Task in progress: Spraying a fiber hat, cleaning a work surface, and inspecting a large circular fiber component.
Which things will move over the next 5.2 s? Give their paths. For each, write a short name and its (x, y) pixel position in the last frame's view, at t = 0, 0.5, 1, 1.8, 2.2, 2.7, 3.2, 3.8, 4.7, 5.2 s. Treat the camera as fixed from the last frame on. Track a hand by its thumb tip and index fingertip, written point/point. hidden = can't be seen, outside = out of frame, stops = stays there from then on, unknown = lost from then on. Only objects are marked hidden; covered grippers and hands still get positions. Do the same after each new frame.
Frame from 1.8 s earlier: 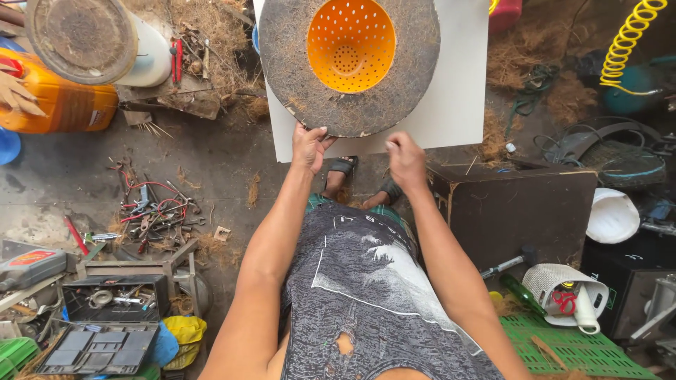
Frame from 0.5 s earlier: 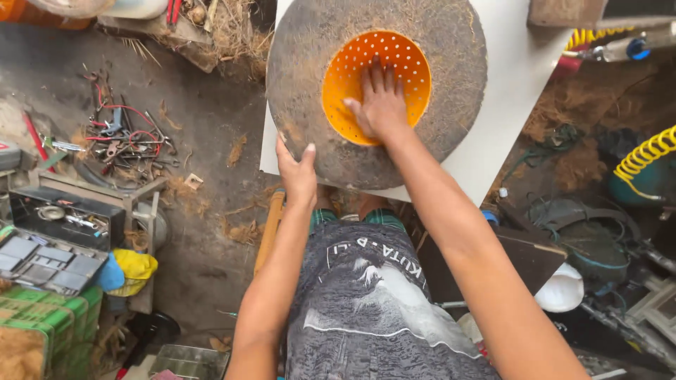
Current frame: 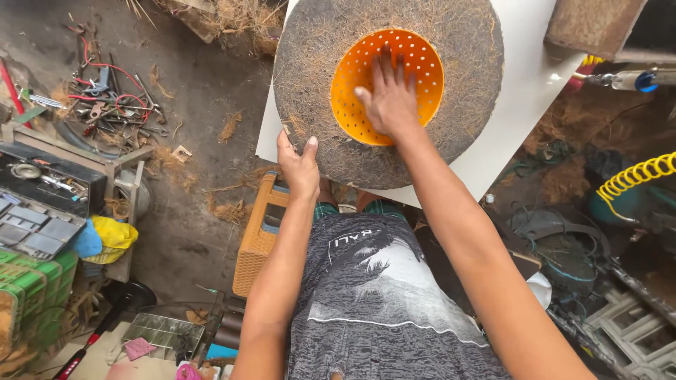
hat mold with orange perforated bowl and wide gray brim: (387, 87) (386, 88) (387, 86) (385, 88) (384, 88) (386, 92) (394, 93) (396, 99) (375, 93) (379, 106)
left hand: (310, 138)/(281, 128) (311, 146)/(286, 131) (311, 143)/(286, 130) (315, 146)/(287, 135) (316, 146)/(290, 137) (315, 148)/(290, 139) (322, 151)/(299, 141) (324, 157)/(302, 148) (291, 124)/(255, 110) (303, 121)/(295, 117)
right hand: (349, 91)/(371, 59) (350, 98)/(372, 73) (341, 106)/(352, 102) (347, 149)/(371, 145) (362, 144)/(386, 129) (378, 145)/(401, 119) (319, 117)/(349, 96) (334, 107)/(344, 90) (346, 160)/(373, 132) (314, 100)/(335, 91)

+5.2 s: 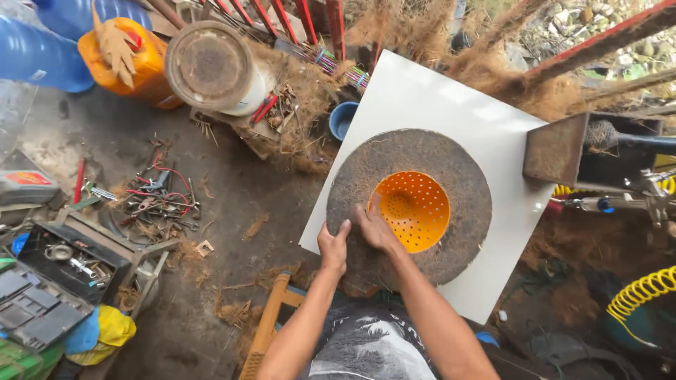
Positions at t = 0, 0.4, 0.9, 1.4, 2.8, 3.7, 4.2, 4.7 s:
hat mold with orange perforated bowl and wide gray brim: (409, 211) (407, 214) (405, 213) (404, 213) (406, 220) (402, 217) (303, 192) (74, 256)
left hand: (348, 219)/(341, 216) (344, 225)/(337, 224) (343, 229)/(335, 226) (338, 205)/(310, 188) (345, 228)/(331, 223) (343, 226)/(330, 222) (248, 277)/(256, 252) (122, 341)/(124, 339)
right hand: (360, 204)/(372, 199) (367, 229)/(378, 229) (384, 246)/(402, 237) (380, 231)/(399, 226) (356, 225)/(373, 217) (388, 236)/(403, 210) (538, 250)/(537, 217) unknown

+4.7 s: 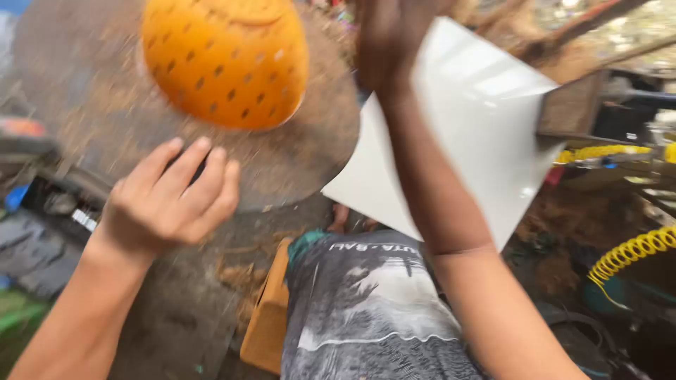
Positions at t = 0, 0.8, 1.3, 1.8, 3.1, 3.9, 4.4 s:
hat mold with orange perforated bowl and wide gray brim: (217, 65) (420, 141) (432, 141) (432, 141) (432, 143) stops
left hand: (237, 166)/(237, 167) (352, 136)/(339, 131) (372, 136)/(349, 106) (442, 296)/(469, 260) (417, 163)/(431, 153) (422, 167)/(430, 154) (421, 173)/(429, 155)

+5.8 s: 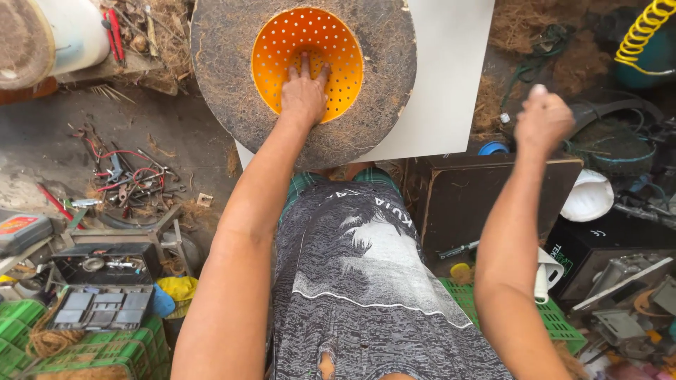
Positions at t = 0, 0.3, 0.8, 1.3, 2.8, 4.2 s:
right hand: (534, 88)/(524, 99) (363, 52)/outside (358, 21)/outside (357, 20)/outside (388, 19)/(396, 3) outside

